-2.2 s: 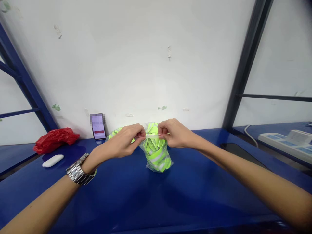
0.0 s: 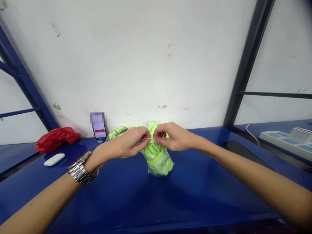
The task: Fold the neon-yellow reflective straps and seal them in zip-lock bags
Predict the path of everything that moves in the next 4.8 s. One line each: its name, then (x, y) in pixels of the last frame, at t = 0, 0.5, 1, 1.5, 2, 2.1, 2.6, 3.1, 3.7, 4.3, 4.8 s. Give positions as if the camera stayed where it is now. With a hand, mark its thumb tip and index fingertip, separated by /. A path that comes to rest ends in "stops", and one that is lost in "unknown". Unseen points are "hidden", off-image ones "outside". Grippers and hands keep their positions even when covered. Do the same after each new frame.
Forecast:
left hand: (149, 141)/(147, 144) (153, 141)/(149, 145) (140, 143)/(147, 141) (135, 139)/(139, 140) (153, 139)/(153, 139) (154, 138)/(154, 142) (155, 138)/(154, 142) (153, 138)/(152, 142) (154, 138)/(153, 142) (156, 139)/(154, 143) (157, 141)/(155, 144)
right hand: (160, 141)/(157, 144) (163, 140)/(160, 144) (162, 139)/(161, 142) (166, 138)/(165, 139) (171, 141)/(167, 140) (169, 140)/(167, 140) (167, 138)/(167, 143) stops

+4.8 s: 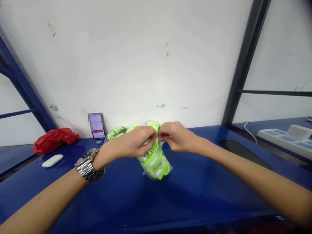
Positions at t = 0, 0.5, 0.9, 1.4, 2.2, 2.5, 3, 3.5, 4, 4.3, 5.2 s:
zip-lock bag of neon-yellow straps: (156, 161) (156, 160) (153, 163) (153, 166) (176, 122) (181, 129) (181, 128) (185, 129) stops
neon-yellow reflective strap with black buckle: (116, 133) (116, 133) (116, 133) (116, 133) (117, 134) (117, 134) (112, 126) (145, 146) (144, 145) (144, 146) (146, 148)
clear zip-lock bag: (115, 133) (115, 133) (115, 133) (115, 133) (116, 135) (117, 135) (111, 128) (146, 148) (145, 146) (145, 147) (148, 148)
left hand: (154, 141)/(152, 144) (152, 138)/(148, 143) (141, 140)/(144, 144) (143, 141)/(144, 147) (124, 132)/(122, 133) (114, 142)/(112, 142) (106, 124)/(106, 127) (153, 161)/(153, 167) (153, 161)/(152, 164) (150, 162)/(149, 167) (131, 141)/(136, 144)
right hand: (165, 137)/(164, 143) (169, 140)/(166, 140) (154, 145)/(159, 145) (162, 146)/(158, 145) (181, 121)/(177, 117) (186, 136)/(181, 128) (177, 129)/(175, 126) (152, 155)/(156, 162) (153, 155)/(153, 160) (152, 160)/(153, 162) (161, 143)/(162, 143)

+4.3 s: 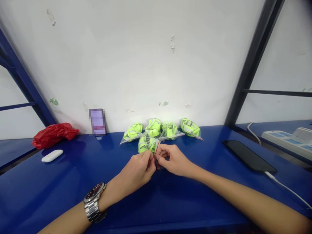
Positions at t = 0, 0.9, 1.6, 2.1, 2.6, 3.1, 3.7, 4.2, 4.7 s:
neon-yellow reflective strap with black buckle: (148, 144) (149, 146) (151, 151) (150, 157) (153, 148) (153, 164) (150, 165) (149, 163) (151, 155)
clear zip-lock bag: (149, 145) (151, 146) (153, 151) (152, 157) (131, 138) (106, 123) (146, 121) (143, 121) (143, 121)
left hand: (153, 161)/(152, 166) (133, 138)/(138, 142) (132, 141)/(131, 153) (133, 141)/(130, 154) (114, 128)/(116, 137) (90, 125)/(89, 128) (136, 124)/(135, 126) (140, 173)/(139, 171) (140, 131)/(146, 136)
right hand: (155, 159)/(157, 161) (165, 142)/(166, 142) (163, 144)/(165, 148) (158, 155)/(154, 154) (167, 143)/(177, 144) (173, 138)/(176, 138) (175, 138)/(174, 136) (168, 161)/(170, 157) (177, 128)/(178, 127)

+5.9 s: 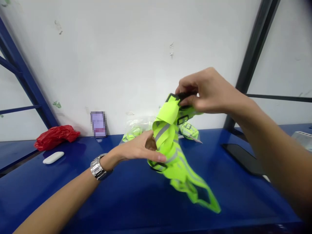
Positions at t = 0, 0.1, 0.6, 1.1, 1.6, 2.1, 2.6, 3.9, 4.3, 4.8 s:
neon-yellow reflective strap with black buckle: (175, 146) (178, 135) (178, 75) (156, 137) stops
left hand: (169, 161)/(174, 141) (175, 170)/(178, 142) (152, 108)/(150, 103) (144, 123)/(146, 121) (162, 161)/(162, 148) (158, 158)/(159, 144) (155, 156)/(157, 142) (153, 156)/(154, 142) (155, 159)/(157, 145) (170, 173)/(170, 172)
right hand: (184, 98)/(182, 98) (184, 90)/(182, 90) (208, 62)/(207, 58) (166, 146)/(170, 151) (170, 158)/(167, 154) (166, 153)/(166, 149) (166, 155)/(163, 144) (173, 152)/(163, 135) (170, 157)/(157, 138) (170, 151)/(170, 140)

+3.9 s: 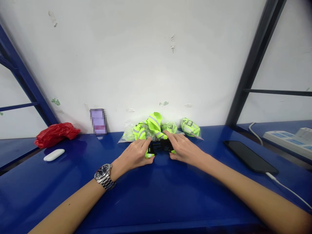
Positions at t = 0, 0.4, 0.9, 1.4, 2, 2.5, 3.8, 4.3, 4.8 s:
neon-yellow reflective strap with black buckle: (154, 135) (153, 135) (155, 134) (157, 138) (154, 135) (156, 136) (165, 142) (153, 140) (152, 141)
left hand: (152, 154)/(153, 139) (155, 156)/(157, 142) (171, 171)/(171, 170) (161, 144)/(160, 134) (145, 132)/(146, 130) (160, 148)/(156, 140) (169, 165)/(167, 159) (161, 167)/(166, 164) (159, 166)/(164, 163)
right hand: (174, 149)/(163, 132) (170, 155)/(157, 136) (171, 149)/(170, 137) (167, 163)/(163, 152) (154, 164)/(151, 151) (166, 148)/(161, 145) unknown

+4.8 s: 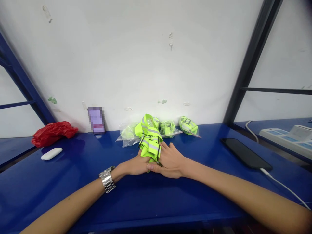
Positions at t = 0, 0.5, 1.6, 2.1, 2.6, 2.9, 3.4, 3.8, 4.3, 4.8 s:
neon-yellow reflective strap with black buckle: (150, 139) (150, 142) (152, 149) (149, 148) (150, 148) (153, 152) (155, 154) (154, 154) (150, 152) (150, 152)
left hand: (157, 163)/(162, 160) (149, 169)/(152, 161) (154, 175)/(156, 162) (149, 169)/(155, 156) (146, 159)/(153, 154) (148, 153)/(150, 156) (152, 153)/(153, 153) (149, 153)/(151, 152) (148, 153)/(148, 152) (150, 170)/(151, 155)
right hand: (147, 168)/(151, 154) (145, 182)/(152, 157) (162, 173)/(157, 160) (158, 165)/(157, 160) (156, 157)/(160, 162) (155, 155)/(160, 160) (157, 157)/(159, 161) (155, 156)/(158, 153) (156, 174)/(155, 159) (157, 163)/(157, 160)

